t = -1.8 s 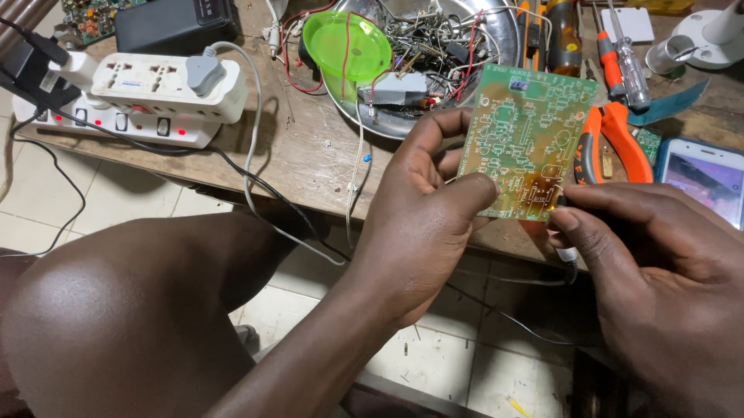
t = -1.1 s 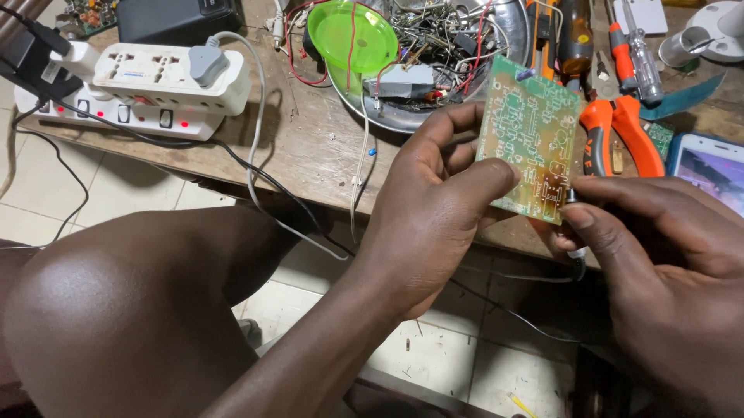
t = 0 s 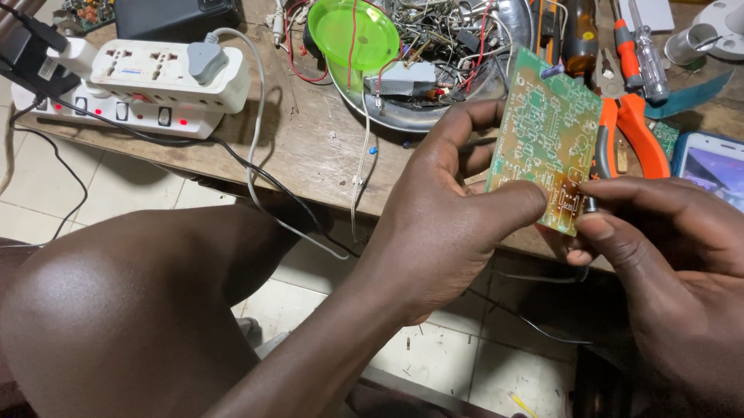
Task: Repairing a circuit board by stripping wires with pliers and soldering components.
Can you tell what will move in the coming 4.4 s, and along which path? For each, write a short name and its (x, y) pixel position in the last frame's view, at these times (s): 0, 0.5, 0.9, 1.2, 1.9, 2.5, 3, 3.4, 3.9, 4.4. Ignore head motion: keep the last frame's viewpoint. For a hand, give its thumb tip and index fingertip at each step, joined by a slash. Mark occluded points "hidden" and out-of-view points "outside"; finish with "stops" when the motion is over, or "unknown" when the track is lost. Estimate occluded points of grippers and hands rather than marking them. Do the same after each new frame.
green circuit board: (546, 140) (564, 133) (561, 133) (560, 133) (557, 133) (559, 137) (562, 133) (563, 132) (561, 134) (564, 122)
small black electronic component: (589, 204) (604, 207) (602, 206) (602, 206) (604, 206) (616, 208) (625, 208) (633, 209) (631, 208) (627, 200)
left hand: (531, 195)/(532, 113) (547, 196)/(549, 110) (547, 197)/(549, 113) (545, 197)/(548, 113) (541, 192)/(537, 103) (549, 198)/(545, 110) (557, 206)/(550, 101) (558, 204)/(551, 104) (555, 199)/(546, 104) (560, 198)/(543, 97)
right hand: (592, 215)/(595, 188) (604, 216)/(611, 195) (607, 217)/(614, 191) (607, 215)/(617, 191) (611, 213)/(613, 187) (617, 219)/(623, 194) (625, 221)/(625, 200) (634, 228)/(629, 200) (634, 224)/(633, 194) (630, 216)/(631, 185)

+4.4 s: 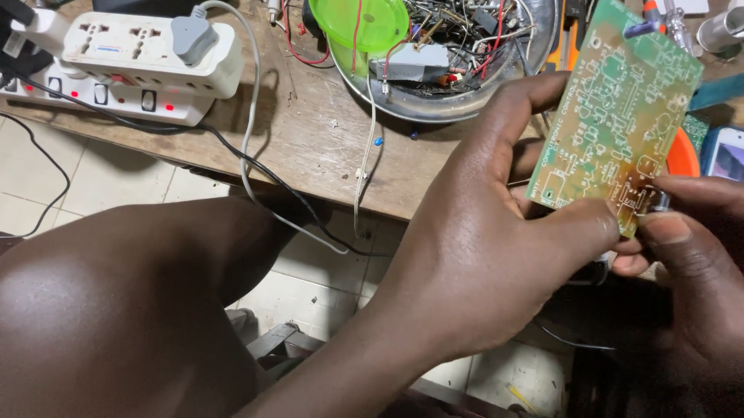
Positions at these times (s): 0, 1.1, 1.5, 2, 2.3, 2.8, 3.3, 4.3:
green circuit board: (616, 116) (622, 115) (618, 119) (615, 120) (598, 127) (604, 127) stops
small black electronic component: (659, 201) (657, 204) (654, 204) (654, 202) (648, 196) (644, 202) (663, 206) (655, 201)
left hand: (612, 206)/(586, 86) (609, 212)/(609, 92) (611, 212)/(606, 88) (608, 213)/(593, 88) (594, 208)/(577, 108) (606, 212)/(594, 97) (628, 219)/(609, 97) (623, 216)/(597, 102)

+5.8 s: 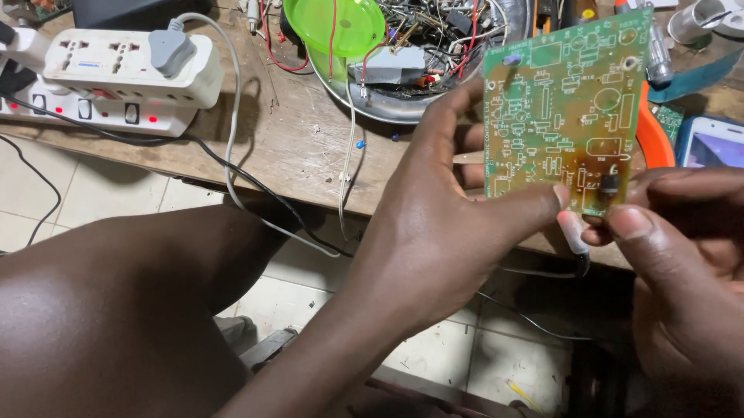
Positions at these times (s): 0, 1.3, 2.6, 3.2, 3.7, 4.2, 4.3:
green circuit board: (561, 118) (467, 106) (399, 113) (376, 108) (406, 103) (449, 120) (452, 121)
soldering iron with glowing translucent handle: (570, 225) (570, 225) (622, 238) (579, 217) (607, 264) (592, 274) (592, 274)
left hand: (562, 193)/(482, 83) (475, 72)/(405, 45) (352, 16)/(422, 8) outside outside (376, 7)/outside (380, 3)/outside

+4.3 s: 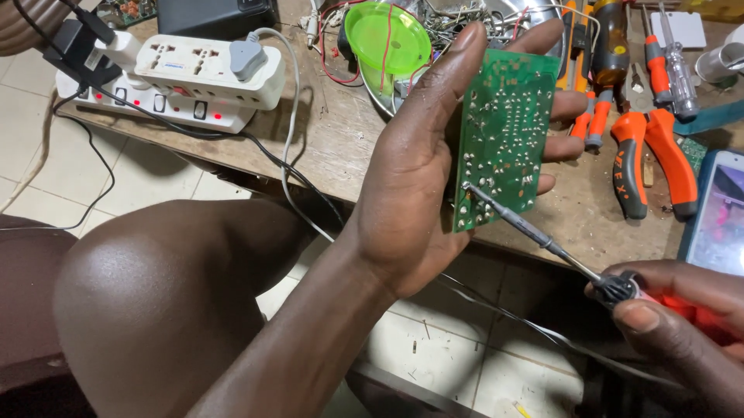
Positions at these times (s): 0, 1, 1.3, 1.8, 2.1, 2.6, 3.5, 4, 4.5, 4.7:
green circuit board: (505, 137) (511, 154) (500, 138) (500, 142) (494, 148) (513, 149) (667, 129) (584, 93) (543, 161) (541, 157)
soldering iron with glowing translucent handle: (614, 289) (632, 265) (622, 288) (619, 289) (618, 289) (705, 249) outside (722, 189) (675, 192) (649, 194)
left hand: (464, 42)/(555, 27) (472, 64)/(550, 46) (465, 46)/(532, 23) (480, 47)/(556, 23) (502, 57)/(563, 37) (486, 58)/(570, 43) (595, 192)/(584, 153) (516, 133)/(518, 99) (494, 126)/(521, 111) (495, 124)/(522, 109)
right hand: (622, 309)/(590, 303) (629, 285)/(599, 272) (625, 308)/(592, 298) (620, 309)/(590, 300) (617, 310)/(593, 299) (692, 272)/(660, 258) (664, 205)/(712, 216) (645, 203)/(630, 206) (619, 209)/(605, 208) (597, 214)/(591, 224)

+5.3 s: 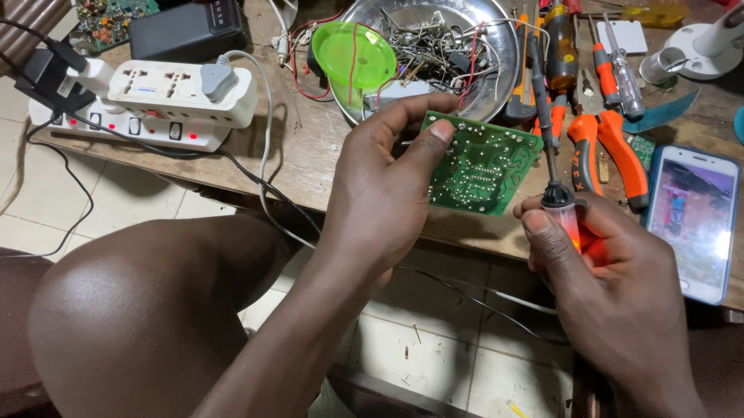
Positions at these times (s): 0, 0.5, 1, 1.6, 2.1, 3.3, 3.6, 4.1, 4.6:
green circuit board: (479, 163) (475, 160) (466, 147) (471, 146) (471, 147) (464, 150) stops
soldering iron with glowing translucent handle: (557, 197) (554, 201) (558, 223) (553, 223) (554, 225) (558, 230) stops
left hand: (444, 125)/(462, 103) (443, 115)/(453, 95) (433, 109)/(441, 89) (450, 116)/(451, 90) (449, 115)/(453, 91) (455, 127)/(459, 99) stops
right hand: (534, 218)/(530, 241) (538, 219)/(540, 260) (548, 229)/(557, 288) (544, 232)/(563, 293) (552, 233)/(529, 253) (544, 238)/(579, 295) (550, 242)/(536, 269) (544, 243)/(559, 298) (547, 242)/(539, 266)

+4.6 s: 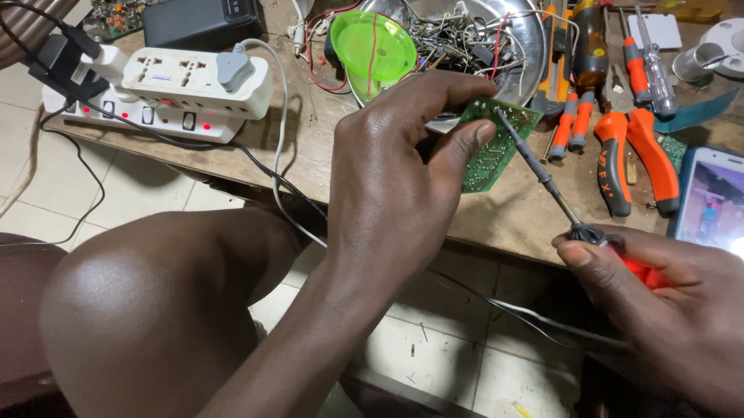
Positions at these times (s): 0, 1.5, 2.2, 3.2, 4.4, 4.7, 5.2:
green circuit board: (493, 144) (507, 182) (506, 233) (548, 222) (610, 208) stops
soldering iron with glowing translucent handle: (586, 236) (607, 228) (609, 220) (666, 195) outside stops
left hand: (489, 125)/(496, 91) (491, 129)/(499, 108) (515, 169)/(549, 123) (542, 176)/(529, 165) (501, 113)/(505, 157) (507, 128)/(540, 134) (539, 146)/(545, 149)
right hand: (571, 247)/(562, 271) (594, 243)/(574, 228) (600, 234)/(583, 214) (595, 233)/(617, 215) (672, 222)/(709, 210) (677, 220)/(714, 212) (671, 223)/(700, 211)

